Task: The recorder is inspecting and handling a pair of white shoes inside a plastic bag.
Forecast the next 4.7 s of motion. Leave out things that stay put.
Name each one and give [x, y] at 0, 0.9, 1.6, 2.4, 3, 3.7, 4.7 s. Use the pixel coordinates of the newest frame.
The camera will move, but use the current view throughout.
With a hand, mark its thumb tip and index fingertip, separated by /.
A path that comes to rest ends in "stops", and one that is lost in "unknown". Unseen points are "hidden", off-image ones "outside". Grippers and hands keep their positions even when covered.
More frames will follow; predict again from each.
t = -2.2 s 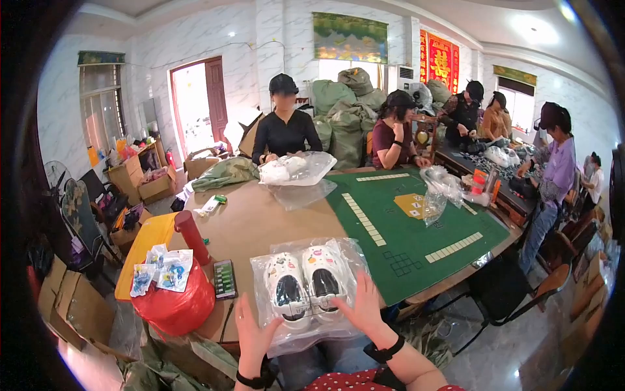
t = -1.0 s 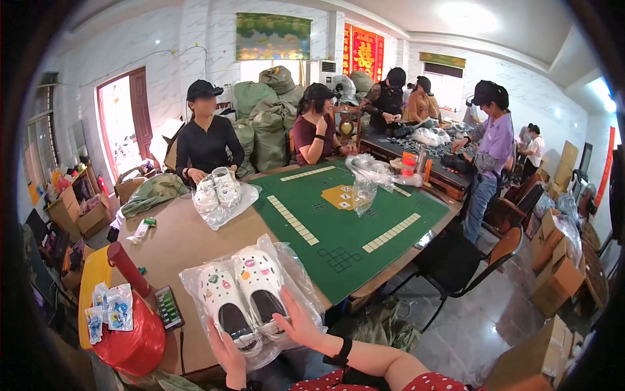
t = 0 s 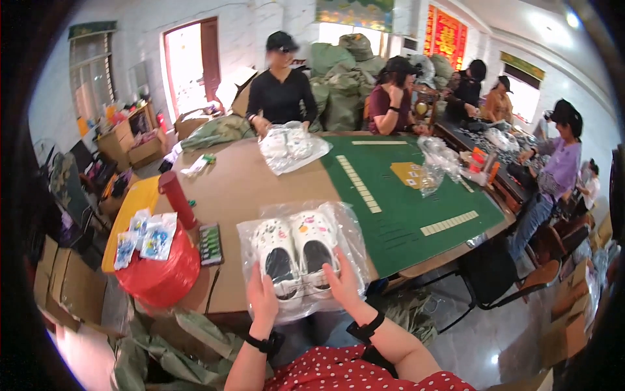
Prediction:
left hand: [266, 277]/[258, 263] [273, 276]/[261, 260] [262, 288]/[254, 269] [263, 285]/[255, 268] [277, 293]/[247, 264] unknown
right hand: [325, 267]/[337, 250] [332, 262]/[342, 247] [326, 279]/[340, 257] [327, 273]/[338, 255] [333, 273]/[339, 257] [340, 269]/[343, 255] [342, 271]/[344, 257]

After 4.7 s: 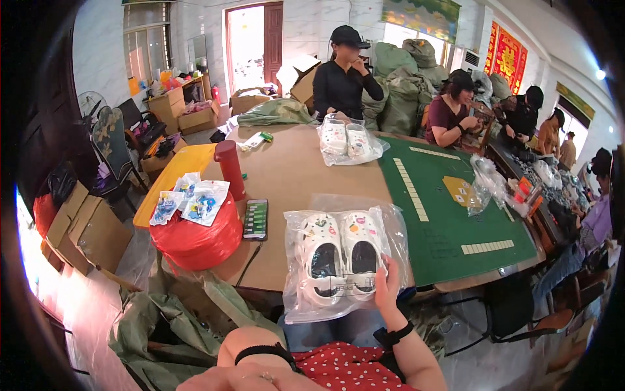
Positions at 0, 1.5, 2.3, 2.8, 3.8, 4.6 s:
right hand: [379, 270]/[384, 256] [366, 267]/[379, 252] [363, 270]/[378, 255] [365, 260]/[377, 256] [371, 279]/[383, 263] [369, 274]/[382, 262]

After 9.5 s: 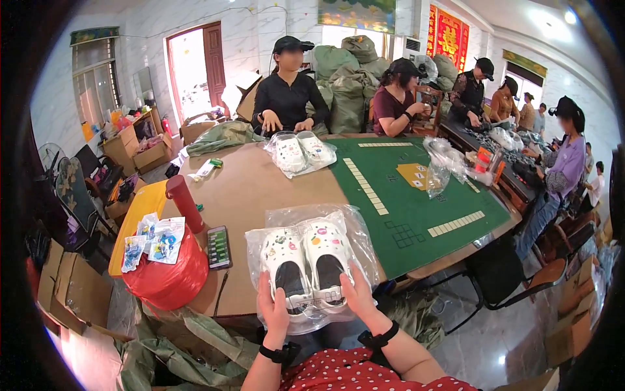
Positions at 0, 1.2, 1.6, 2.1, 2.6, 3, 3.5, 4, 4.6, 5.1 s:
left hand: [278, 291]/[267, 274] [278, 296]/[266, 277] [280, 299]/[266, 278] [282, 288]/[270, 272] [285, 288]/[270, 274] [287, 290]/[270, 275] [277, 290]/[277, 286] [276, 291]/[275, 290] [280, 291]/[265, 278] [276, 293]/[267, 279]

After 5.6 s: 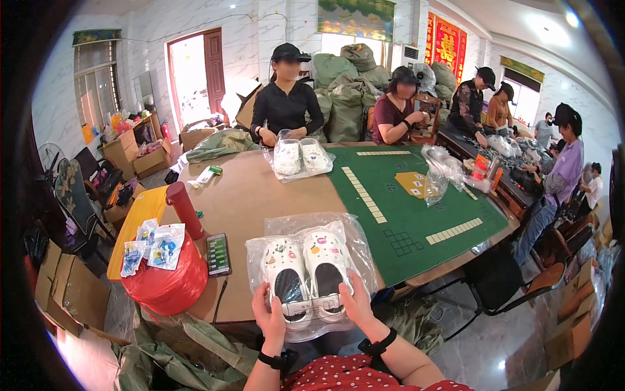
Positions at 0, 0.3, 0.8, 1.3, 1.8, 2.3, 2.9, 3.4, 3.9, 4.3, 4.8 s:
right hand: [342, 285]/[350, 271] [342, 286]/[350, 271] [341, 286]/[350, 271] [341, 286]/[350, 271] [342, 286]/[350, 271] [343, 291]/[358, 271] [353, 302]/[361, 287] [368, 311]/[372, 316] [375, 322]/[380, 327] [375, 320]/[378, 318] [337, 290]/[351, 270]

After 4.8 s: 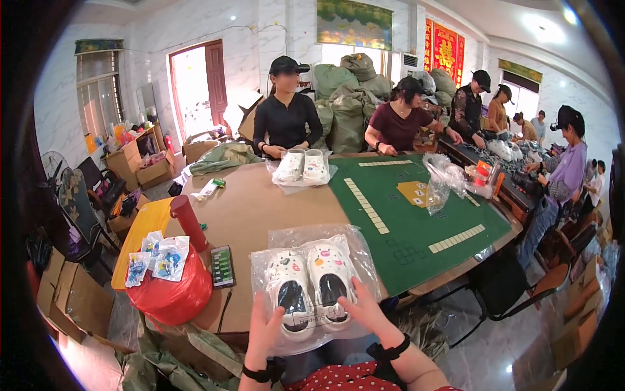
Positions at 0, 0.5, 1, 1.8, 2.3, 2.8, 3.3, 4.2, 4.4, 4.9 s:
left hand: [283, 310]/[264, 290] [293, 315]/[269, 296] [291, 315]/[268, 297] [292, 316]/[269, 296] [290, 317]/[269, 296] [293, 317]/[268, 296] [292, 316]/[268, 297] [286, 316]/[269, 298] [290, 318]/[269, 298] [304, 341]/[291, 313]
right hand: [339, 300]/[353, 279] [339, 297]/[350, 279] [341, 299]/[350, 280] [343, 299]/[351, 280] [344, 300]/[352, 280] [344, 299]/[352, 280] [343, 299]/[352, 280] [339, 304]/[353, 279] [339, 310]/[347, 286] [338, 329]/[335, 303]

